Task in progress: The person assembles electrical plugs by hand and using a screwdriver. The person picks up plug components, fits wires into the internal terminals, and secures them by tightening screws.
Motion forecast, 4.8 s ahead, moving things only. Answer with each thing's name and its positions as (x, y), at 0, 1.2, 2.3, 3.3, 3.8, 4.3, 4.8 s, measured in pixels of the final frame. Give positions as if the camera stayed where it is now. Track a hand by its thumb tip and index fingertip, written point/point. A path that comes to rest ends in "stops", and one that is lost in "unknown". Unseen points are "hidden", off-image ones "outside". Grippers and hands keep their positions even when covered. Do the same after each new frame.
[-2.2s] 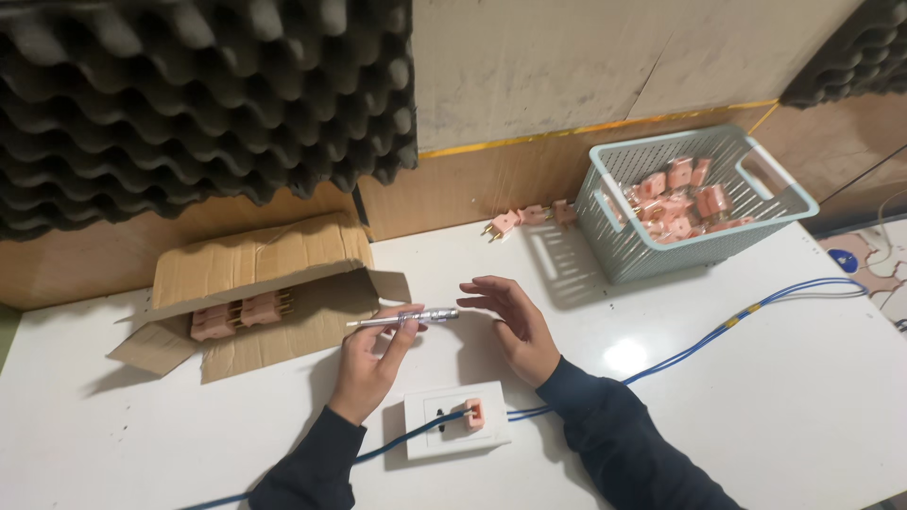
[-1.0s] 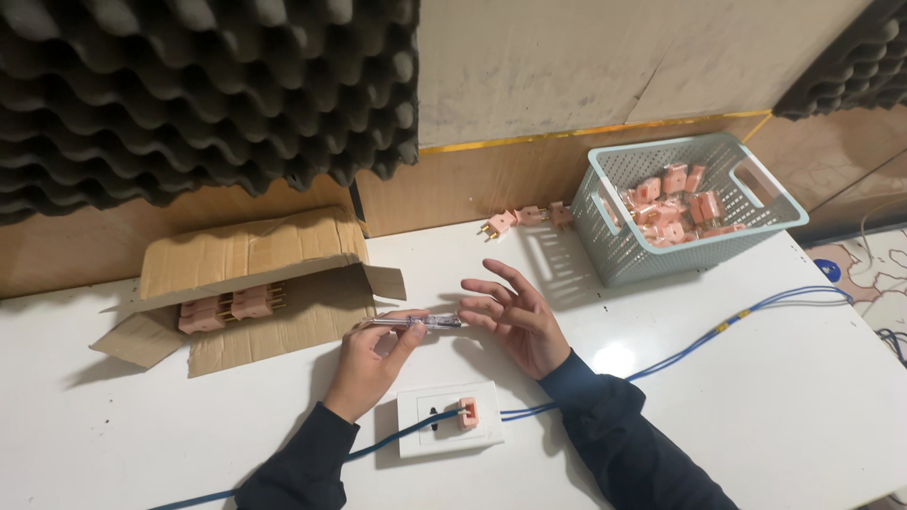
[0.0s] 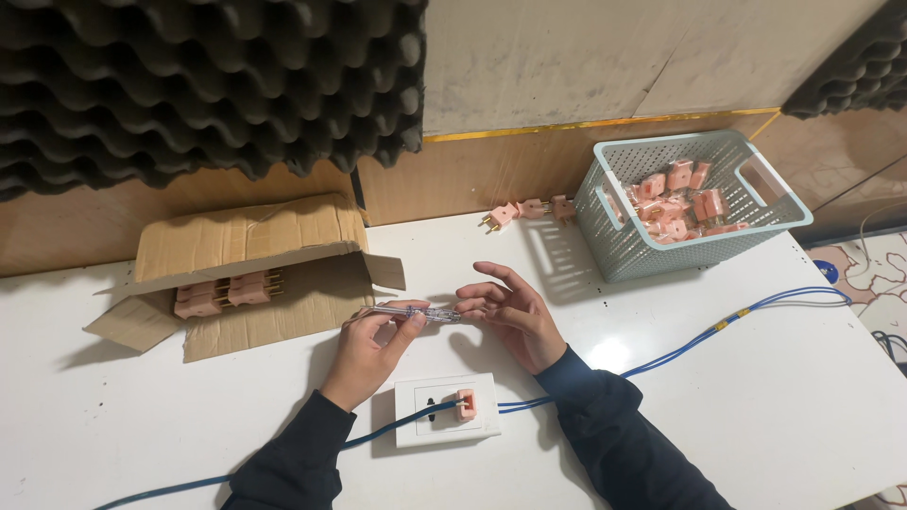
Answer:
right hand: (489, 318)/(476, 265) (484, 322)/(466, 276) stops

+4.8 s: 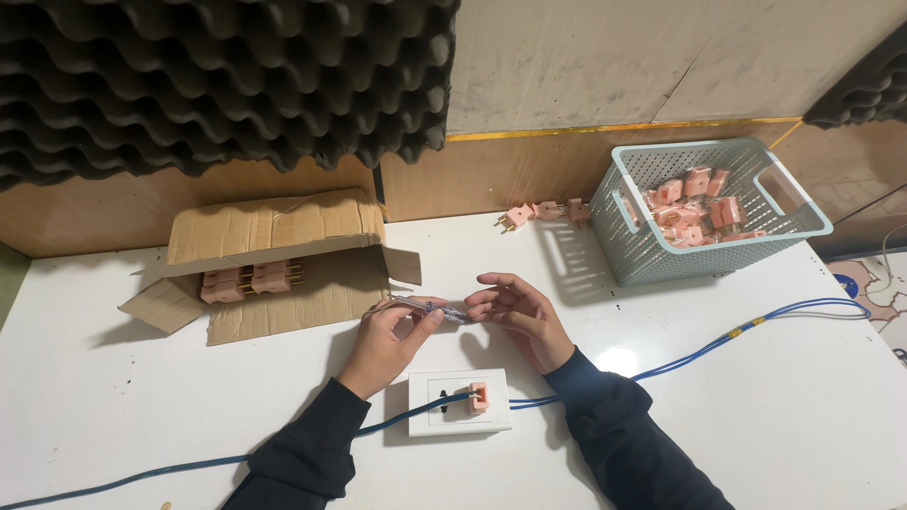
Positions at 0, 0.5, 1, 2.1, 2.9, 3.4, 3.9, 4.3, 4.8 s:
left hand: (438, 313)/(443, 304) (437, 314)/(442, 304) (439, 314)/(442, 305) (437, 317)/(434, 320) (434, 311)/(426, 329) (429, 308)/(428, 325) (433, 306)/(436, 317) (444, 320)/(441, 306) (445, 320)/(444, 305)
right hand: (497, 320)/(479, 278) (496, 320)/(479, 278) (497, 319)/(478, 278) (462, 329)/(458, 301) (454, 361)/(447, 319) (454, 349)/(450, 316) (457, 341)/(454, 314) stops

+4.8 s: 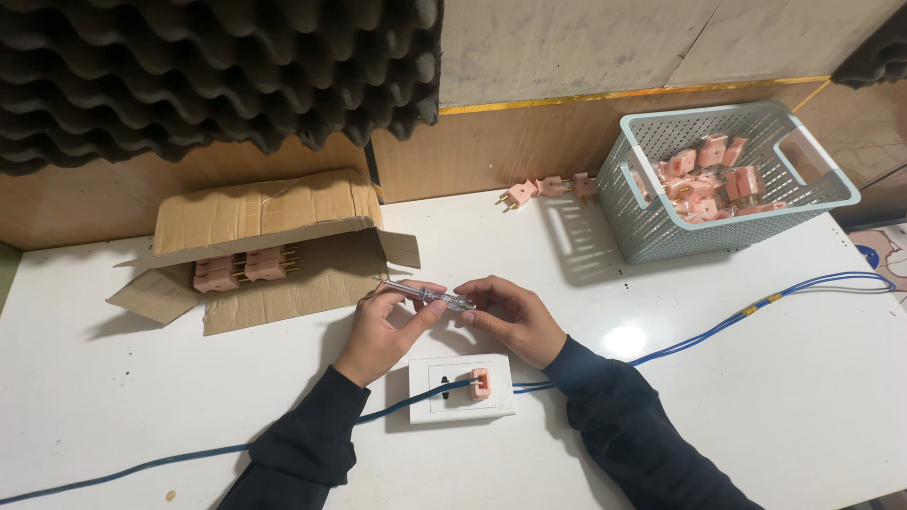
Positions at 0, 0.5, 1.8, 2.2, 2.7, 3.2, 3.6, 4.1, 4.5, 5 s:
clear tester screwdriver: (431, 295) (432, 295) (442, 290) (440, 290) (458, 280) stops
pink plug with blue cable: (480, 382) (480, 382) (480, 382) (480, 382) (480, 382) (480, 382) (487, 384) (487, 395) (432, 354) (399, 322)
white socket box with blue wires: (461, 388) (461, 388) (461, 388) (461, 388) (461, 388) (462, 388) (461, 391) (460, 394) (463, 399) (555, 266)
left hand: (444, 305)/(443, 290) (445, 306)/(443, 289) (428, 292)/(424, 279) (425, 289)/(422, 277) (382, 260)/(401, 275) (443, 433)/(442, 361) (444, 425)/(441, 368) (446, 427)/(443, 366) (395, 370)/(389, 362) (362, 342)/(363, 338)
right hand: (457, 320)/(454, 293) (458, 319)/(455, 293) (466, 309)/(465, 284) (469, 300)/(460, 288) (486, 287)/(482, 272) (492, 337)/(475, 314) (474, 405)/(475, 379) (475, 412)/(475, 383) (459, 461)/(455, 341) (544, 296)/(576, 250)

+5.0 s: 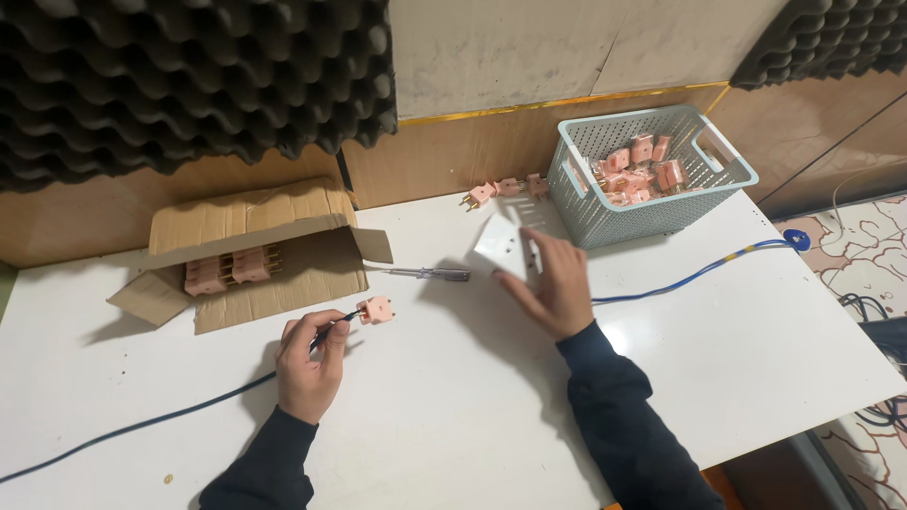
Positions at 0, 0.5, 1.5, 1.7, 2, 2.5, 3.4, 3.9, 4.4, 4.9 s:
clear tester screwdriver: (429, 273) (429, 273) (429, 273) (429, 273) (430, 278) (463, 292) (443, 325) (434, 334) (429, 331) (432, 325)
pink plug with blue cable: (376, 310) (395, 329) (423, 343) (427, 341) (433, 353) stops
left hand: (342, 325)/(344, 324) (360, 335)/(363, 340) (426, 357)/(421, 325) (431, 352)/(424, 328) (439, 364)/(425, 345) (443, 369)/(425, 353) (443, 367)/(421, 354) (443, 366)/(424, 352) stops
right hand: (500, 276)/(524, 234) (467, 298)/(481, 255) (424, 332)/(444, 347) (446, 292)/(454, 300) (443, 285)/(447, 274) (462, 290)/(459, 269) (442, 330)/(429, 306) (438, 343)/(432, 323) (442, 334)/(427, 339) (454, 319)/(429, 317)

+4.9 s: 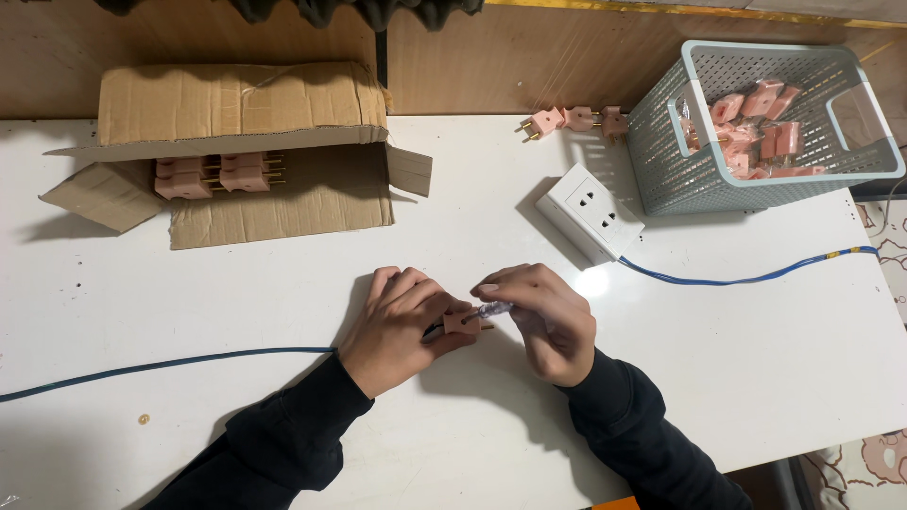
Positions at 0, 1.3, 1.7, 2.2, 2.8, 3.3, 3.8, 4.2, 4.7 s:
left hand: (473, 335)/(457, 312) (474, 339)/(470, 314) (469, 333)/(463, 311) (474, 324)/(465, 308) (464, 318)/(465, 291) stops
right hand: (519, 304)/(485, 296) (502, 316)/(488, 287) (488, 326)/(486, 297) (491, 324)/(502, 296) (488, 327)/(497, 309) (490, 320)/(503, 296) (493, 316)/(501, 295) (487, 322)/(499, 297) (488, 315)/(506, 289)

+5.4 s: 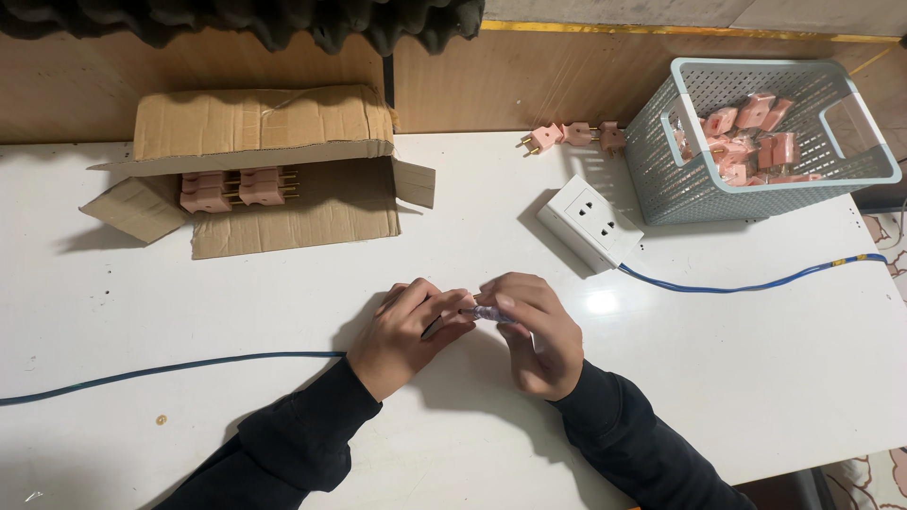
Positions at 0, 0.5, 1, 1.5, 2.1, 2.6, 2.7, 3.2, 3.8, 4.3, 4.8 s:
clear tester screwdriver: (488, 313) (512, 300) (523, 246) (486, 286) (485, 301) (494, 305) (487, 296) (512, 275) (533, 265) (549, 270) (543, 295)
pink plug with blue cable: (459, 310) (455, 298) (459, 295) (408, 260) (399, 250) (402, 250) (403, 246) (405, 261) (440, 322) (432, 299) (455, 323)
left hand: (470, 323)/(466, 296) (454, 308)/(454, 269) (453, 295)/(469, 292) (406, 273)/(405, 245) (402, 264)/(394, 237) (405, 261)/(397, 234) (405, 260)/(398, 234) (411, 276)/(398, 252) (439, 331)/(439, 313) (433, 311)/(426, 299) (456, 343)/(459, 306)
right hand: (506, 320)/(494, 300) (534, 323)/(535, 302) (535, 260)/(543, 240) (538, 275)/(518, 266) (513, 295)/(502, 293) (517, 295)/(506, 295) (515, 288)/(502, 287) (543, 275)/(528, 266) (565, 273)/(551, 264) (578, 282)/(558, 265) (540, 297)/(543, 285)

